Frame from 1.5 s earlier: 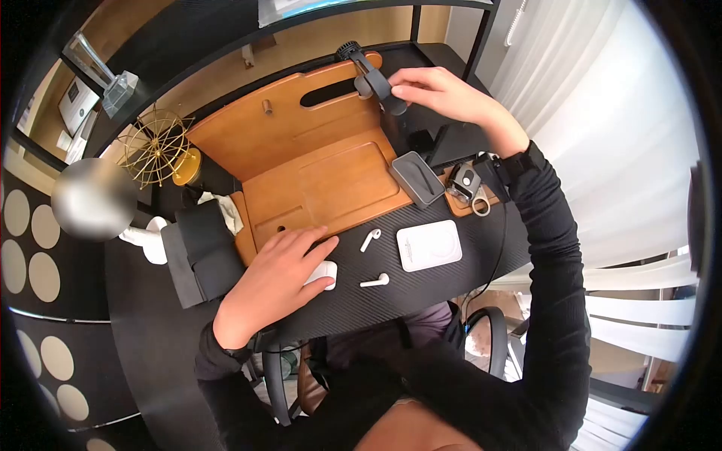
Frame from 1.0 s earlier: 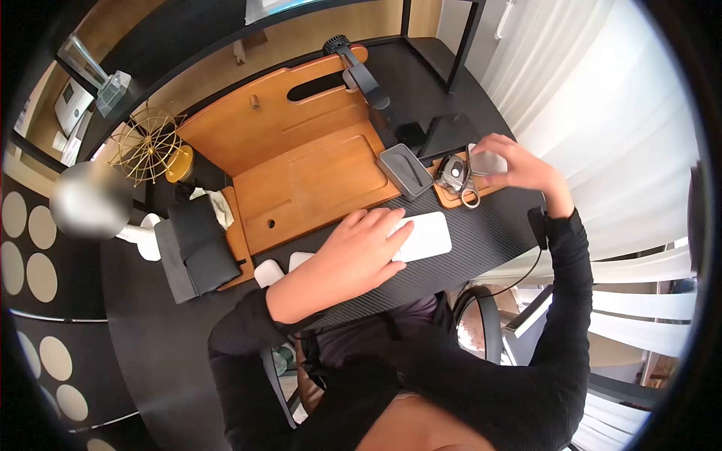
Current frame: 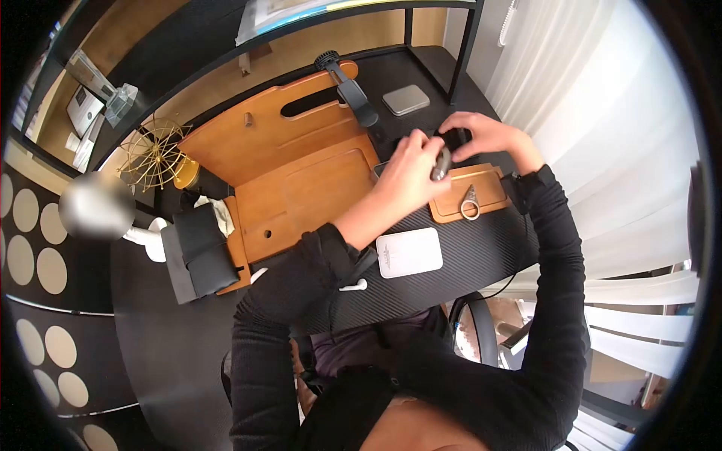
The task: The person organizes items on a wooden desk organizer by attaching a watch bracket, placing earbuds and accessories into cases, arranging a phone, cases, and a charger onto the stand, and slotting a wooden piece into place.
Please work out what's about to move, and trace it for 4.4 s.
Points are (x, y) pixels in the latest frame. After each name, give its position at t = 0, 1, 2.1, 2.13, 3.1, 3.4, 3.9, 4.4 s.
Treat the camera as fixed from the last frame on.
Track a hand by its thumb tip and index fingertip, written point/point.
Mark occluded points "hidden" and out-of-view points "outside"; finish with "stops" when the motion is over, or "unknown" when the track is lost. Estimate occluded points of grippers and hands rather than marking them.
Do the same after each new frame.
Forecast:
silver ring-shaped tool: (469, 204) (470, 195) (429, 139) stops
black and silver watch: (441, 163) (397, 142) stops
black smartphone: (455, 139) (497, 154) (476, 184) (478, 183) (319, 174) (323, 160) (335, 159) (335, 163)
small wooden tray: (467, 193) (467, 193) (471, 190) (472, 190) (305, 175) (311, 161) (322, 156) (319, 149)
left hand: (447, 181)/(439, 144) (471, 207)/(471, 196) (453, 206)/(461, 154) (454, 206)/(462, 151) (285, 175)/(294, 172) (283, 164)/(291, 159) (273, 155)/(294, 145) (274, 159)/(296, 153)
right hand: (458, 159)/(440, 128) (513, 187)/(506, 153) (502, 215)/(491, 166) (503, 213)/(493, 163) (372, 157)/(375, 167) (361, 155)/(369, 156) (372, 159)/(371, 160) (372, 160)/(372, 158)

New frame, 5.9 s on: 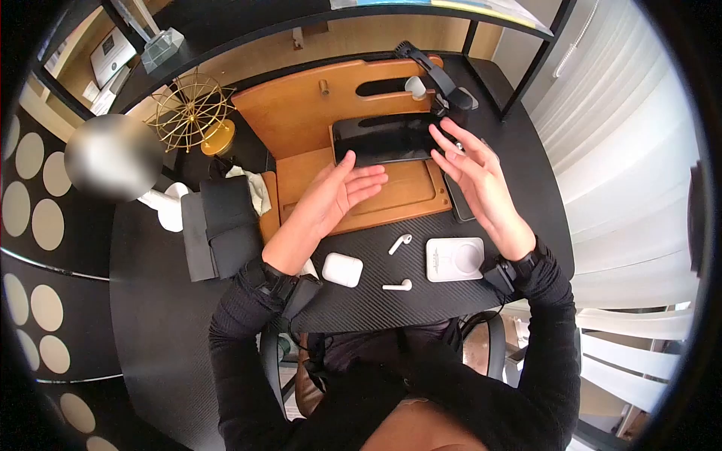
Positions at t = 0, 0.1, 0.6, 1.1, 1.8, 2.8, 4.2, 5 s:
grey metal tin lid: (465, 98) (465, 98) (465, 98) (465, 98) (465, 98) (465, 98) (465, 98) (469, 210)
grey metal tin base: (461, 200) (461, 200) (461, 200) (461, 200) (481, 189) (405, 232) (381, 240) (447, 218)
silver ring-shaped tool: (491, 153) (491, 153) (491, 153) (491, 153) (507, 187) (412, 228) (376, 235) (441, 215)
left hand: (347, 150)/(371, 163) (347, 148)/(371, 164) (351, 152)/(370, 163) (390, 197)/(404, 205) (454, 218)/(469, 158) (412, 237)/(413, 199) (385, 237)/(386, 216) (440, 240)/(430, 180)
right hand: (451, 150)/(445, 124) (445, 149)/(435, 125) (444, 163)/(439, 153) (487, 128)/(494, 123) (512, 200)/(505, 188) (432, 222)/(409, 210) (481, 130)/(466, 102) (475, 242)/(460, 184)

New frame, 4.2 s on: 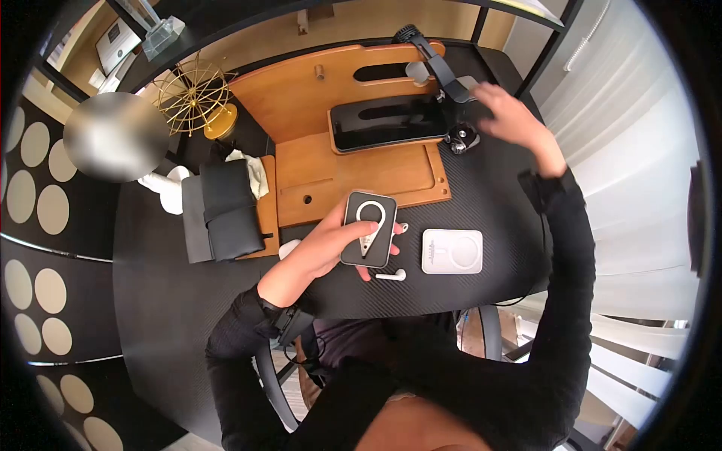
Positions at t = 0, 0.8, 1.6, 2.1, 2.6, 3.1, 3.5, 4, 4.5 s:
grey metal tin lid: (467, 88) (462, 201) (430, 171) (396, 157) (387, 157) stops
grey metal tin base: (369, 229) (435, 208) (430, 176) (396, 160) (387, 162) stops
silver ring-shaped tool: (369, 223) (434, 205) hidden hidden hidden hidden hidden hidden hidden
white earbud case: (331, 249) (331, 249) (325, 247) (322, 246) (316, 250) (287, 248) (287, 244) (303, 245) (301, 246)
white earbud: (403, 228) (403, 228) (403, 228) (403, 228) (390, 234) (355, 262) (353, 253) (350, 241) (349, 252)
left hand: (378, 225)/(381, 203) (432, 232)/(427, 169) (371, 230)/(371, 179) (332, 270)/(326, 226) (347, 263)/(346, 225) (338, 230)/(345, 218) (332, 238)/(343, 215) (343, 259)/(349, 230) (339, 264)/(347, 225)
right hand: (486, 120)/(471, 91) (471, 236)/(457, 174) (445, 181)/(438, 159) (419, 205)/(416, 167) (403, 242)/(392, 229) (374, 264)/(340, 248) (382, 256)/(353, 243) (375, 256)/(370, 245) (373, 260)/(373, 244)

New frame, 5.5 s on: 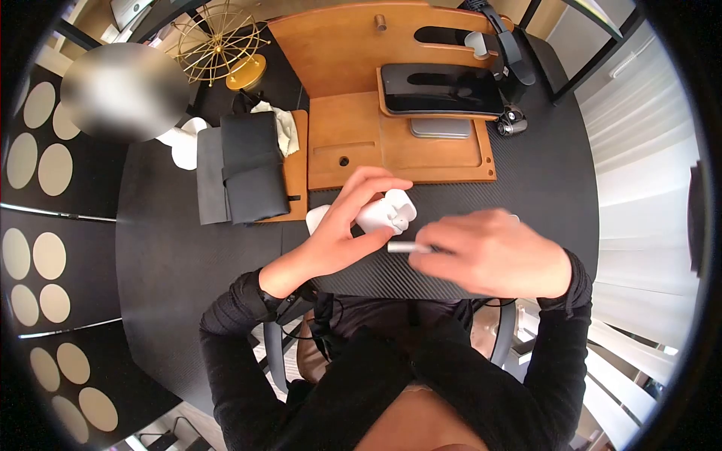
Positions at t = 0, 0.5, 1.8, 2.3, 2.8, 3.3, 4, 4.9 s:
black and silver watch: (511, 121) (511, 121) (511, 121) (511, 121) (511, 121) (511, 125) (513, 174) (471, 146)
white earbud case: (385, 214) (390, 241) (401, 154) (406, 144) (400, 133) (393, 122) stops
white earbud case: (319, 219) (319, 219) (354, 199) (383, 139) (394, 134) (389, 112) stops
white earbud: (410, 247) (410, 232) hidden hidden hidden hidden hidden hidden
white magnetic power bank: (491, 238) (491, 238) (491, 238) (491, 238) (491, 238) (491, 238) (470, 219) (411, 146)
left hand: (384, 234)/(406, 186) (392, 258)/(428, 210) (358, 225)/(353, 171) (388, 165)/(375, 117) (394, 157)/(380, 102) (391, 144)/(364, 88) (449, 250)/(470, 202) (373, 192)/(361, 169)
right hand: (446, 279)/(430, 268) (435, 262)/(425, 249) (411, 173)/(427, 153) (409, 164)/(418, 140) (462, 160)/(460, 126) (514, 139)/(513, 123) (515, 200)/(512, 163) (475, 166)/(482, 146)

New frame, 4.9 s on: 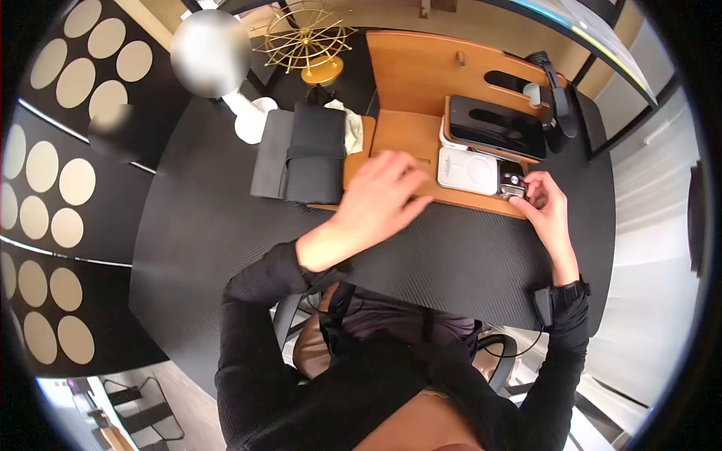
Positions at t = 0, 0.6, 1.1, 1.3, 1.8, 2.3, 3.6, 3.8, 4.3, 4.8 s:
black leather glasses pouch: (316, 154) (299, 140) (290, 160) (291, 159) (271, 149) (322, 123) (371, 143) (374, 150) (364, 164) (361, 163)
sunglasses with cream cloth: (346, 124) (346, 124) (337, 100) (330, 106) (292, 107) (341, 128) hidden hidden hidden hidden
left hand: (424, 201)/(420, 179) (291, 183)/(279, 133) (290, 187)/(290, 154) (288, 170)/(291, 161) (267, 172)/(274, 157) (341, 183)/(344, 155) (388, 200)/(383, 162) (384, 203)/(371, 158) (374, 215)/(358, 178) (360, 208)/(356, 176)
right hand: (512, 201)/(521, 184) (464, 212)/(463, 200) (335, 131)/(346, 118) (344, 122)/(346, 112) (305, 133)/(305, 114) (365, 175)/(327, 157) (386, 180)/(399, 174) (378, 190)/(391, 178) (368, 202)/(382, 193) (371, 209)/(379, 191)

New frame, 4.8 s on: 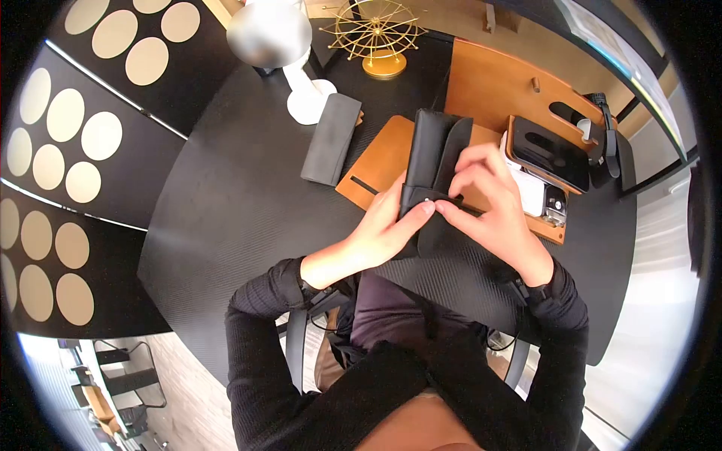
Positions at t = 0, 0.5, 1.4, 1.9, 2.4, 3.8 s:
black leather glasses pouch: (434, 163) (482, 107) (503, 64) stops
flat grey folding case: (332, 140) (336, 135) (505, 113) (515, 79) stops
slotted wooden board: (381, 163) (381, 163) (398, 167) (462, 154) (512, 134) (489, 126)
small notched wooden piece: (360, 117) (360, 117) (360, 117) (360, 117) (351, 123) (465, 172)
left hand: (432, 209)/(425, 176) (344, 160)/(313, 114) (396, 202)/(394, 126) (431, 206)/(437, 154) (343, 139)/(339, 120) (450, 165)/(437, 158)
right hand: (443, 212)/(456, 196) (500, 120)/(500, 71) (490, 114)/(498, 81) (468, 134)/(475, 87) (502, 121)/(496, 74) (489, 101)/(465, 72)

